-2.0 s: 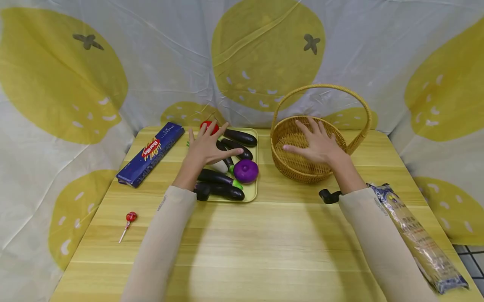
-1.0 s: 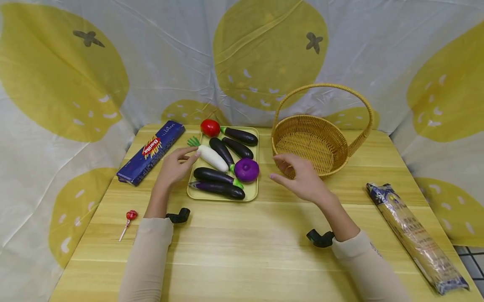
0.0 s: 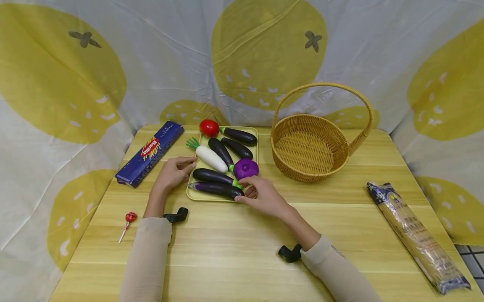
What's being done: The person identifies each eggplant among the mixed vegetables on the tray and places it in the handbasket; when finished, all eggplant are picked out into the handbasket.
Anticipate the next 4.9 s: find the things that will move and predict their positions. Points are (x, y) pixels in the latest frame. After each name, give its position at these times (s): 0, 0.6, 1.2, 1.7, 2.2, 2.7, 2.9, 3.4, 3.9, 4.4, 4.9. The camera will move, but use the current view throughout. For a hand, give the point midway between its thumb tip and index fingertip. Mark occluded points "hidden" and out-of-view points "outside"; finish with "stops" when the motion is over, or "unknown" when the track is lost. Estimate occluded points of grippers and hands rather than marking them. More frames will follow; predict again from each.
long slender dark purple eggplant: (219, 190) (218, 190) (220, 190) (231, 183) (263, 163) (298, 144) (302, 141) (302, 137) (301, 139) (298, 145) (298, 145)
right hand: (231, 193) (227, 193) (227, 191) (240, 183) (273, 165) (308, 146) (314, 141) (311, 137) (311, 137) (309, 136) (285, 151)

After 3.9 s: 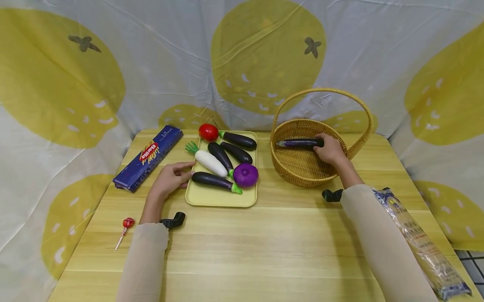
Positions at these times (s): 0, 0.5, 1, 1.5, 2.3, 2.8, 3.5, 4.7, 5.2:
dark eggplant with green stem: (214, 180) (214, 180) (214, 180) (214, 180) (214, 180) (214, 181) (213, 182) (242, 175) (273, 164)
right hand: (310, 141) (308, 140) (285, 155) (251, 172) (231, 187) (225, 189) (221, 189) (253, 179) (283, 169)

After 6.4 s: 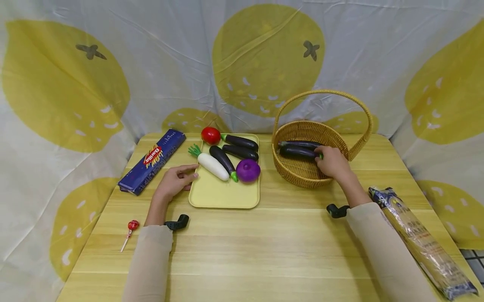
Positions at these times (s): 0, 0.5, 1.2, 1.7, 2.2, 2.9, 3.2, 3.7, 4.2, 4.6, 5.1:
dark eggplant with green stem: (240, 152) (240, 152) (240, 152) (240, 152) (240, 152) (238, 153) (238, 153) (237, 152) (236, 149) (243, 148) (264, 148)
right hand: (310, 155) (310, 154) (294, 154) (264, 158) (249, 156) (242, 154) (242, 153) (241, 153) (241, 150) (246, 148) (268, 148)

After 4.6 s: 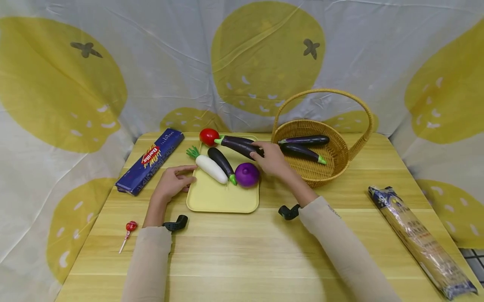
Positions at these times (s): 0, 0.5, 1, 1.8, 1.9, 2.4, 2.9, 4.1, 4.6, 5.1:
dark eggplant with green stem: (242, 148) (263, 148) (292, 149) (304, 158) stops
right hand: (246, 148) (267, 148) (297, 151) (310, 157) (309, 157) (308, 155) (298, 154) (235, 161) (227, 161) (223, 160)

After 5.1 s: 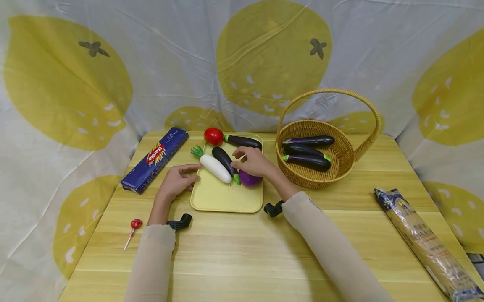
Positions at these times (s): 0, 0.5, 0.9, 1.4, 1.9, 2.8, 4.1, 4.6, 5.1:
dark eggplant with green stem: (225, 161) (225, 161) (225, 161) (224, 158) (222, 153) (264, 147) (307, 167) (307, 170) (310, 171)
right hand: (227, 160) (225, 162) (223, 163) (222, 161) (222, 156) (267, 151) (309, 167) (308, 165) (291, 158)

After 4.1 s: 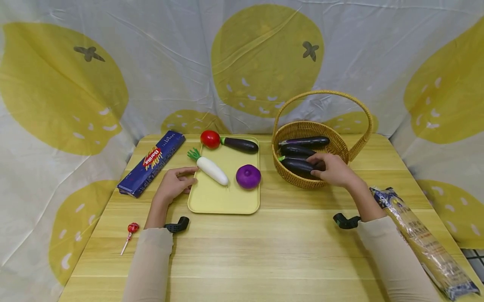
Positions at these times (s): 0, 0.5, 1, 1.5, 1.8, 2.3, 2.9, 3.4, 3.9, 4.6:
right hand: (305, 167) (304, 165) (287, 159) (259, 154) (248, 149) (242, 147) (239, 145) (239, 146) (241, 146) (248, 145)

